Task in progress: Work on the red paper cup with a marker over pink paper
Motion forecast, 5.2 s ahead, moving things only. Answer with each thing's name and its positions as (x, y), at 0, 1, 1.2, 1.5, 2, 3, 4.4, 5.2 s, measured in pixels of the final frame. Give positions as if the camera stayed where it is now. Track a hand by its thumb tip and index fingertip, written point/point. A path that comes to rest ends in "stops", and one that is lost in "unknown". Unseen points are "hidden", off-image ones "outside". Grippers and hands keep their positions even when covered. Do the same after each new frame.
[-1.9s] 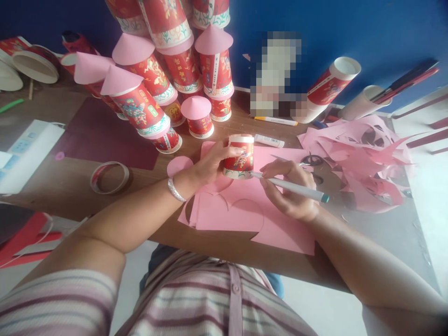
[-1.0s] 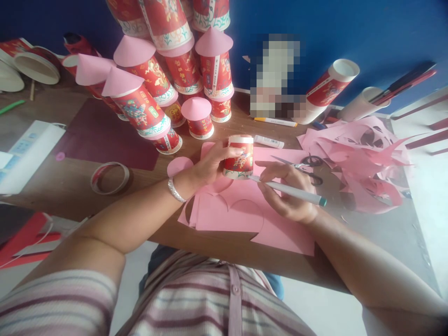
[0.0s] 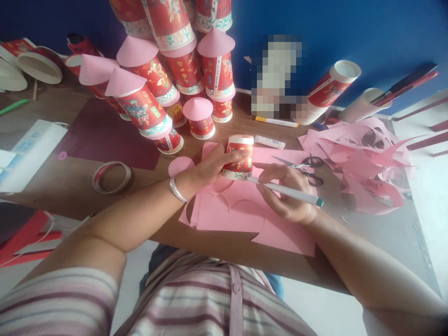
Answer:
white marker with green end: (285, 190) (272, 211) (272, 212) (278, 212) (289, 191) (283, 191) stops
left hand: (258, 150)/(243, 154) (261, 156)/(243, 150) (259, 154)/(248, 149) (251, 150)/(251, 141) (248, 148)/(246, 153) (250, 150)/(250, 158) stops
right hand: (257, 184)/(258, 187) (252, 191)/(246, 200) (251, 193)/(247, 201) (253, 191)/(250, 200) (262, 177)/(261, 181) (259, 179)/(257, 184) stops

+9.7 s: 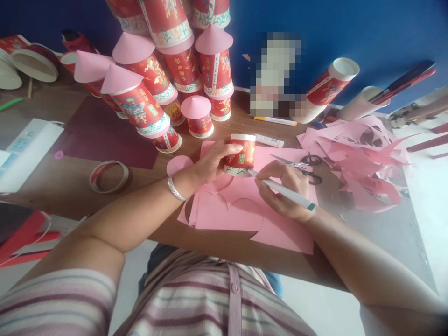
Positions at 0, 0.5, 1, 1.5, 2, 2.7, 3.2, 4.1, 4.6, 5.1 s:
right hand: (258, 178)/(257, 183) (261, 179)/(260, 188) (259, 180)/(258, 188) (258, 181)/(257, 188) (253, 189)/(253, 194) (257, 181)/(255, 186) (259, 179)/(257, 184) (255, 178)/(254, 184) (254, 180)/(251, 184) (256, 177)/(253, 182)

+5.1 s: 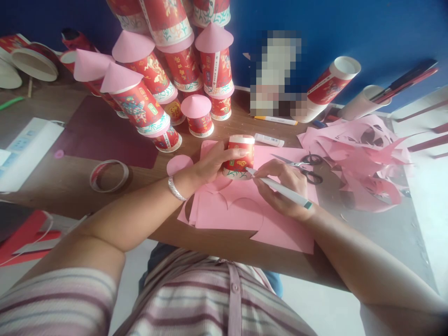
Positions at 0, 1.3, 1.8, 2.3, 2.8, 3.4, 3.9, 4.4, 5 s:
white marker with green end: (279, 188) (282, 187) (282, 188) (281, 190) (283, 189) (289, 182) (286, 184) stops
right hand: (256, 177)/(253, 181) (259, 175)/(256, 181) (259, 177)/(257, 181) (258, 178)/(256, 184) (258, 178)/(256, 183) (261, 173)/(261, 177) (258, 175)/(258, 179) stops

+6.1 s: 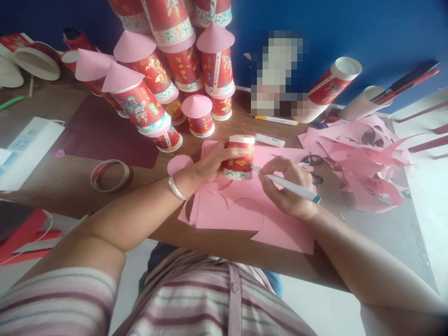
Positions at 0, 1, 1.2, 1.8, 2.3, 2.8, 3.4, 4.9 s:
white marker with green end: (287, 184) (293, 182) (292, 182) (287, 184) (285, 187) (283, 188) (279, 189) (283, 186)
left hand: (248, 151)/(247, 148) (245, 147)/(249, 144) (246, 143)/(246, 147) (248, 148)/(246, 152) (254, 151)/(245, 159) (258, 151)/(249, 162) (257, 155)/(254, 148) (256, 155)/(250, 156)
right hand: (260, 174)/(259, 178) (262, 176)/(264, 180) (262, 177)/(263, 182) (258, 179)/(259, 184) (259, 177)/(259, 183) (258, 179)/(255, 184) (255, 180)/(252, 185) (257, 176)/(255, 181)

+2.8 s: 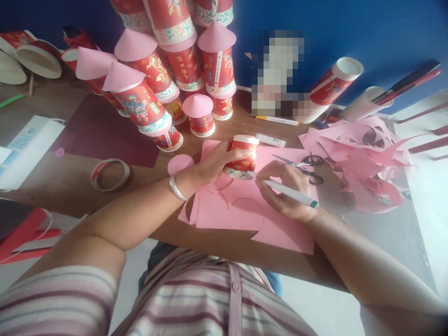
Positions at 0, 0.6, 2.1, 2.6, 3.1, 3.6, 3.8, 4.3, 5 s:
left hand: (258, 151)/(249, 162) (258, 155)/(255, 148) (257, 155)/(251, 156) (258, 157)/(250, 154) (257, 155)/(247, 154) (257, 151)/(246, 158) stops

